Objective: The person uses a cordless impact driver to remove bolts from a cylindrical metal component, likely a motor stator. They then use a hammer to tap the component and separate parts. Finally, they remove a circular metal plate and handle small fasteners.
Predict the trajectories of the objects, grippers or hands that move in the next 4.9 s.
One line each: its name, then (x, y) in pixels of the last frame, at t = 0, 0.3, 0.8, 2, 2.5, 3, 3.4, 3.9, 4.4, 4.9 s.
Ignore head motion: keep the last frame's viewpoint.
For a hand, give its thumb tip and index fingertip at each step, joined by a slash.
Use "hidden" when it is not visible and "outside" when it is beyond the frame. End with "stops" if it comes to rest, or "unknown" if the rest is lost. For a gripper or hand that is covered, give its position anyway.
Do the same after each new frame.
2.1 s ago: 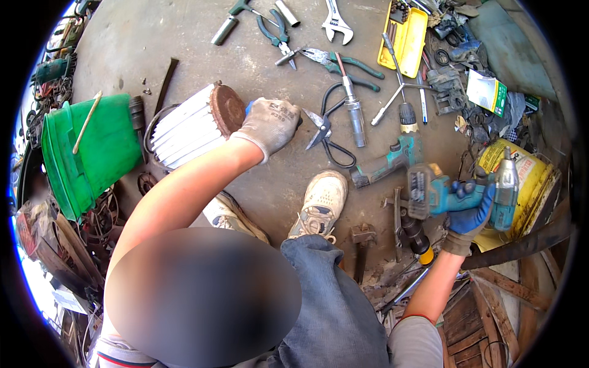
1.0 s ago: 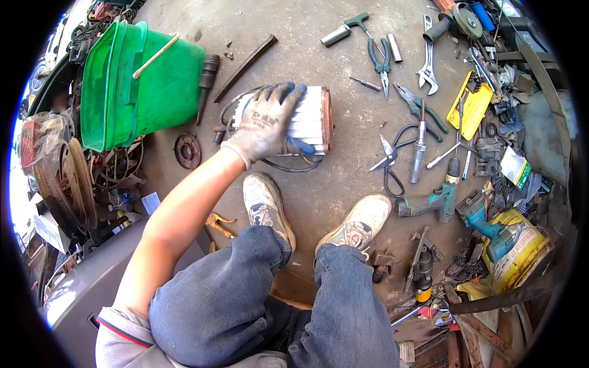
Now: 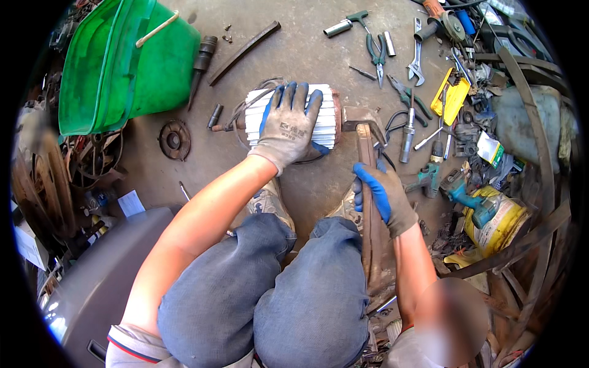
finned silver electric motor: (293, 119) (290, 114) (286, 114) (286, 113) (282, 112) (282, 111) (281, 108) (278, 116) stops
wooden-handled claw hammer: (369, 184) (388, 185) (371, 175) (378, 162) (400, 153) (386, 166) (372, 161) (407, 206) (408, 238) (405, 246)
left hand: (315, 141)/(318, 94) (314, 140)/(313, 89) (314, 145)/(308, 88) (310, 142)/(305, 88) (310, 142)/(301, 88) (309, 140)/(300, 86) (309, 138)/(299, 84) (305, 148)/(297, 88) stops
right hand: (363, 164)/(361, 169) (384, 153)/(377, 160) (358, 146)/(357, 156) (368, 129)/(364, 138) (388, 129)/(384, 138) (373, 143)/(369, 149) (360, 142)/(358, 146) (400, 218)/(399, 211) (402, 248)/(399, 243) (396, 256)/(394, 250)

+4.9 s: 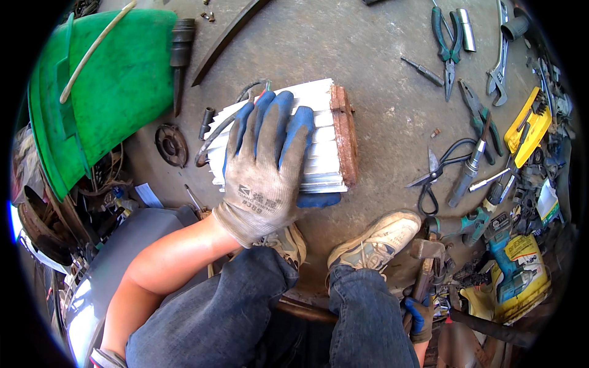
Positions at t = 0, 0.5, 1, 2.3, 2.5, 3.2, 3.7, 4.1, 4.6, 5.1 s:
finned silver electric motor: (283, 141) (289, 138) (292, 137) (275, 117) stops
wooden-handled claw hammer: (421, 290) (398, 279) (394, 271) stops
left hand: (317, 187)/(310, 114) (314, 192)/(307, 113) (313, 188)/(298, 101) (307, 155)/(301, 48) (306, 154)/(300, 48) (161, 38)/(233, 22) (183, 39)/(246, 27) (198, 37)/(254, 30) (219, 41)/(265, 34) (280, 80)/(283, 47)
right hand: (406, 303)/(408, 293) (385, 289)/(388, 282) (449, 177)/(462, 160) (351, 144)/(361, 161) (352, 143)/(360, 159) (357, 142)/(366, 152) (356, 134)/(360, 150) (354, 137)/(356, 165) (353, 140)/(353, 157) (490, 271)/(489, 262)

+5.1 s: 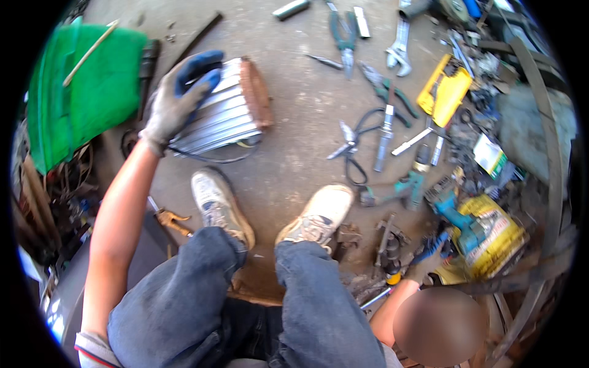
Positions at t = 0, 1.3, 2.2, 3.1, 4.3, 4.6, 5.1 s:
finned silver electric motor: (222, 108) (222, 108) (222, 108) (209, 110) (210, 118) stops
teal cordless impact driver: (456, 216) (399, 215) (375, 202) (357, 159) (360, 159) stops
slim steel socket bit: (324, 61) hidden (300, 145) (295, 124) (296, 134) stops
left hand: (212, 76)/(217, 57) (328, 74)/(330, 65) (284, 136)/(298, 135) (237, 134)/(225, 58) (245, 142)/(229, 65) (245, 142)/(229, 65) (242, 139)/(230, 61)
right hand: (447, 233)/(445, 227) (379, 225)/(402, 201) (356, 208)/(354, 185) (353, 158)/(341, 149) (356, 158)/(344, 149) (354, 156)/(344, 144) (362, 155)/(349, 150)

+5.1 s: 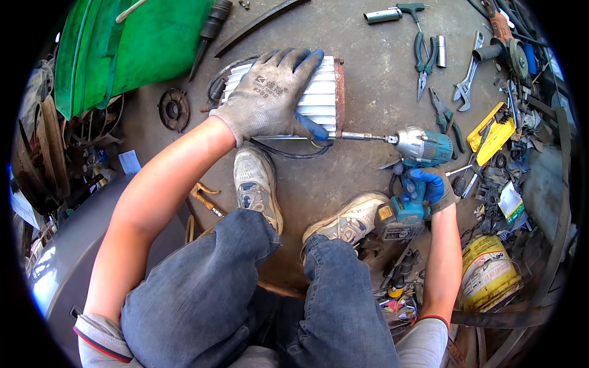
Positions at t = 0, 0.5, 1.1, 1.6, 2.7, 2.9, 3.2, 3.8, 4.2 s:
finned silver electric motor: (283, 98) (282, 94) (283, 95) (285, 116) (287, 125) (288, 125) (289, 121) (286, 126) (288, 142)
teal cordless impact driver: (415, 180) (410, 176) (420, 171) (411, 165) (417, 167) (417, 167) (416, 164) (407, 169) (400, 187)
slim steel socket bit: (362, 136) (356, 131) (380, 105) (362, 108) (363, 125) (363, 125) (363, 124) (371, 107) (358, 130)
left hand: (308, 129)/(319, 49) (327, 126)/(341, 54) (313, 116)/(316, 45) (327, 158)/(320, 86) (314, 143)/(324, 108) (316, 147)/(323, 108) (327, 163)/(328, 91) (312, 159)/(318, 82) (304, 179)/(324, 105)
right hand: (413, 174)/(400, 165) (406, 171)/(396, 153) (421, 158)/(405, 153) (409, 154)/(396, 149) (412, 168)/(400, 154) (412, 167)/(400, 148) (414, 163)/(400, 145) (408, 153)/(395, 151) (397, 169)/(386, 169)

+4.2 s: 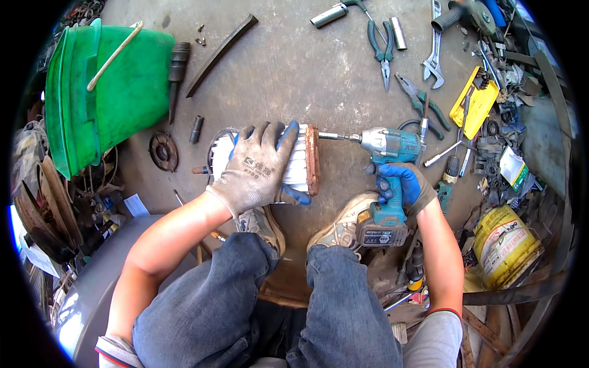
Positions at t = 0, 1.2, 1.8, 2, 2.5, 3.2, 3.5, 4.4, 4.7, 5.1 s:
finned silver electric motor: (266, 164) (265, 166) (264, 165) (264, 165) (265, 164) (264, 158) (263, 149) (259, 121) (256, 110) (258, 104)
teal cordless impact driver: (389, 183) (388, 171) (388, 172) (387, 169) (387, 168) (394, 175) (455, 227) (478, 234) stops
wooden-handled claw hammer: (374, 252) (374, 252) (374, 252) (374, 252) (374, 252) (374, 252) (374, 252) (374, 252) (376, 264) (393, 201)
slim steel socket bit: (334, 136) (331, 129) (328, 129) (326, 128) (326, 129) (335, 127) (481, 147) hidden hidden hidden
left hand: (290, 195)/(291, 121) (293, 192)/(291, 127) (294, 195)/(289, 128) (294, 197)/(289, 128) (284, 186)/(290, 125) (292, 199)/(289, 122) (280, 173)/(283, 101) (297, 164)/(288, 85) (284, 143)/(292, 66) (282, 137)/(285, 68)
right hand: (382, 166)/(371, 168) (377, 154)/(370, 161) (377, 154)/(368, 159) (375, 152)/(369, 158) (374, 151)/(367, 158) (391, 159)/(382, 160) (469, 218)/(461, 202) (360, 262)/(370, 260) (357, 271)/(371, 266) (377, 196)/(393, 186)

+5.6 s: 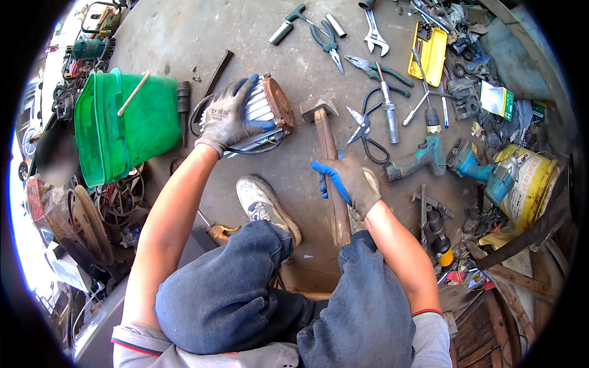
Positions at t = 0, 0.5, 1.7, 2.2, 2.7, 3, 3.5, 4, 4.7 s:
finned silver electric motor: (247, 116) (248, 116) (244, 118) (248, 120) (251, 121) (256, 102) (279, 80) (285, 92) (289, 96)
wooden-handled claw hammer: (330, 167) (323, 166) (312, 161) (427, 222) hidden hidden hidden hidden hidden
left hand: (266, 127)/(253, 77) (265, 129)/(253, 77) (268, 126)/(249, 75) (189, 144)/(186, 132) (213, 152)/(214, 150) (206, 141)/(201, 135) (256, 72)/(247, 65) (250, 91)/(251, 49) (252, 100)/(260, 87)
right hand: (319, 161)/(323, 170) (310, 161)/(313, 168) (299, 161)/(304, 161) (419, 244)/(421, 233) (389, 266)/(392, 261) (396, 205)/(402, 194) (299, 99)/(314, 77) (318, 121)/(345, 91) (322, 99)/(335, 83)

